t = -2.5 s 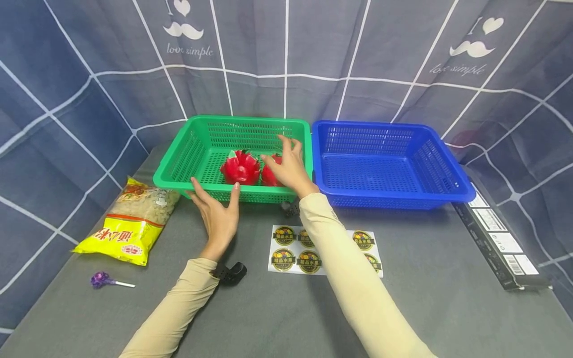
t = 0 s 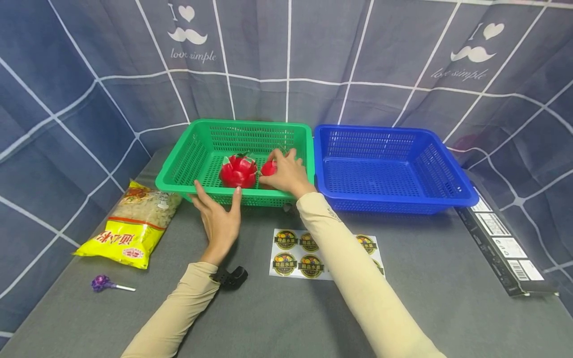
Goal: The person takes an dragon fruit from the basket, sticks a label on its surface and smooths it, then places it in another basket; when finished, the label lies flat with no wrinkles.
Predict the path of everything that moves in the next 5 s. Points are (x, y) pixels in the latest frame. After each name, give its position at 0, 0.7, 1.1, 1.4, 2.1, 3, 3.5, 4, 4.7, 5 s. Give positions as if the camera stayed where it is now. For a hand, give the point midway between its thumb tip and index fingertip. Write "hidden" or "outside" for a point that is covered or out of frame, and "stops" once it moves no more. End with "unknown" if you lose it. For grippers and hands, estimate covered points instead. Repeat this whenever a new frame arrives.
red dragon fruit: (273, 171) (274, 168) (276, 167) (279, 166) (308, 189) (308, 281) (302, 311) (302, 312) (303, 306) (303, 306)
right hand: (261, 169) (263, 161) (269, 155) (277, 153) (313, 181) (310, 287) (303, 326) (304, 328) (307, 308) (312, 297)

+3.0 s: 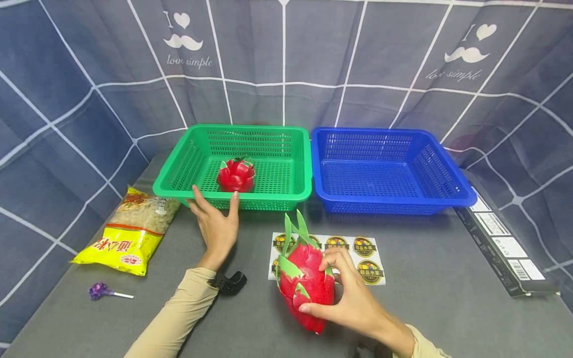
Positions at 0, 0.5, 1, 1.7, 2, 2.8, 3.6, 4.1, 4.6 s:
red dragon fruit: (306, 284) (301, 315) (301, 315) (302, 310) stops
right hand: (309, 290) (302, 330) (303, 332) (305, 312) (310, 300) (352, 250) (347, 244) (340, 236) (341, 240)

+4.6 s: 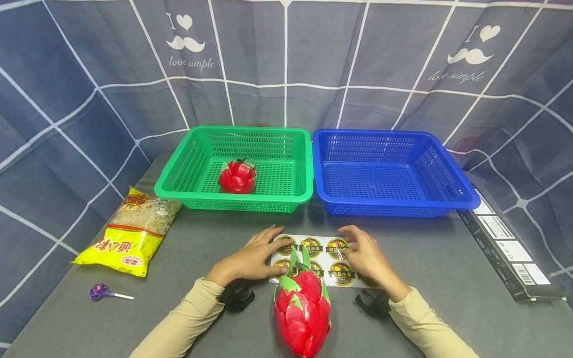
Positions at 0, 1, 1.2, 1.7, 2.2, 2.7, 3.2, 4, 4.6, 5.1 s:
red dragon fruit: (302, 311) (302, 311) (302, 311) (302, 311) (303, 313) (307, 313) (308, 277) (307, 261) (308, 261) (312, 263)
round black and gold label sticker: (338, 249) (338, 247) (336, 248) (330, 257) (329, 260) (333, 257) (338, 258) (337, 264) (338, 265) (344, 264)
left hand: (287, 258) (284, 248) (286, 242) (300, 270) (305, 283) (308, 285) (299, 250) (294, 239) (295, 239) (299, 240)
right hand: (343, 242) (337, 247) (332, 248) (324, 258) (321, 260) (326, 256) (327, 256) (322, 260) (325, 258) (333, 252)

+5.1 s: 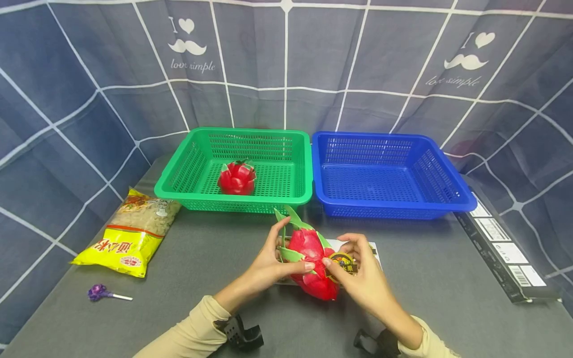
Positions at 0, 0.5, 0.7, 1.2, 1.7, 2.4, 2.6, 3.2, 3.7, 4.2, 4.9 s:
red dragon fruit: (312, 264) (320, 279) (322, 280) (314, 253) (317, 254) (316, 254) (316, 253) (314, 253) (320, 271) (319, 285) (320, 281)
round black and gold label sticker: (343, 264) (350, 290) (353, 294) (344, 262) (345, 260) (338, 258) (338, 258) (336, 257) (341, 285) (336, 309) (336, 304)
left hand: (299, 241) (309, 253) (310, 253) (292, 234) (293, 239) (291, 237) (291, 236) (290, 235) (293, 242) (298, 249) (307, 255)
right hand: (332, 253) (350, 243) (354, 243) (350, 244) (329, 255) (331, 241) (333, 240) (333, 242) (332, 247) (328, 261) (327, 261)

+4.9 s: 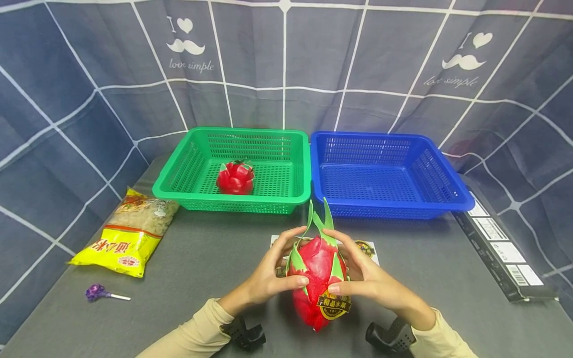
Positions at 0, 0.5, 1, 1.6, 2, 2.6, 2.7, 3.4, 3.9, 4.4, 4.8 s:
red dragon fruit: (318, 280) (319, 277) (344, 251) (372, 189) (363, 162) (346, 174) (343, 176) (340, 182) stops
round black and gold label sticker: (334, 303) (335, 299) (360, 275) (380, 206) (366, 174) (350, 180) (347, 182) (345, 185) stops
left hand: (305, 254) (306, 253) (297, 232) (323, 201) (325, 191) (325, 190) (325, 190) (325, 190) (325, 190) (325, 192) (324, 199)
right hand: (325, 260) (328, 256) (358, 233) (391, 172) (373, 144) (346, 158) (343, 161) (340, 170) (340, 165) (344, 162) (347, 166)

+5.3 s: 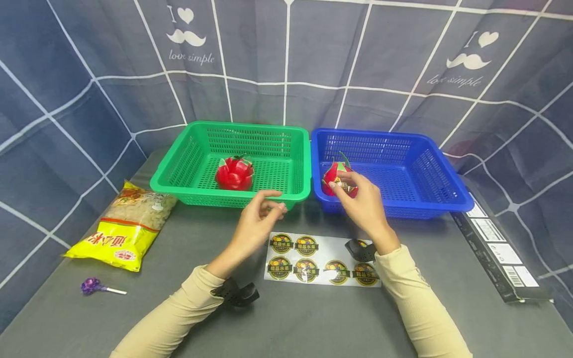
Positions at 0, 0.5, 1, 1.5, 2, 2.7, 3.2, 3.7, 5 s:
left hand: (280, 200) (196, 185) (185, 184) stops
right hand: (333, 180) (310, 193) (291, 194) (254, 175) (230, 153) (235, 145) (245, 155) (247, 161) (238, 160)

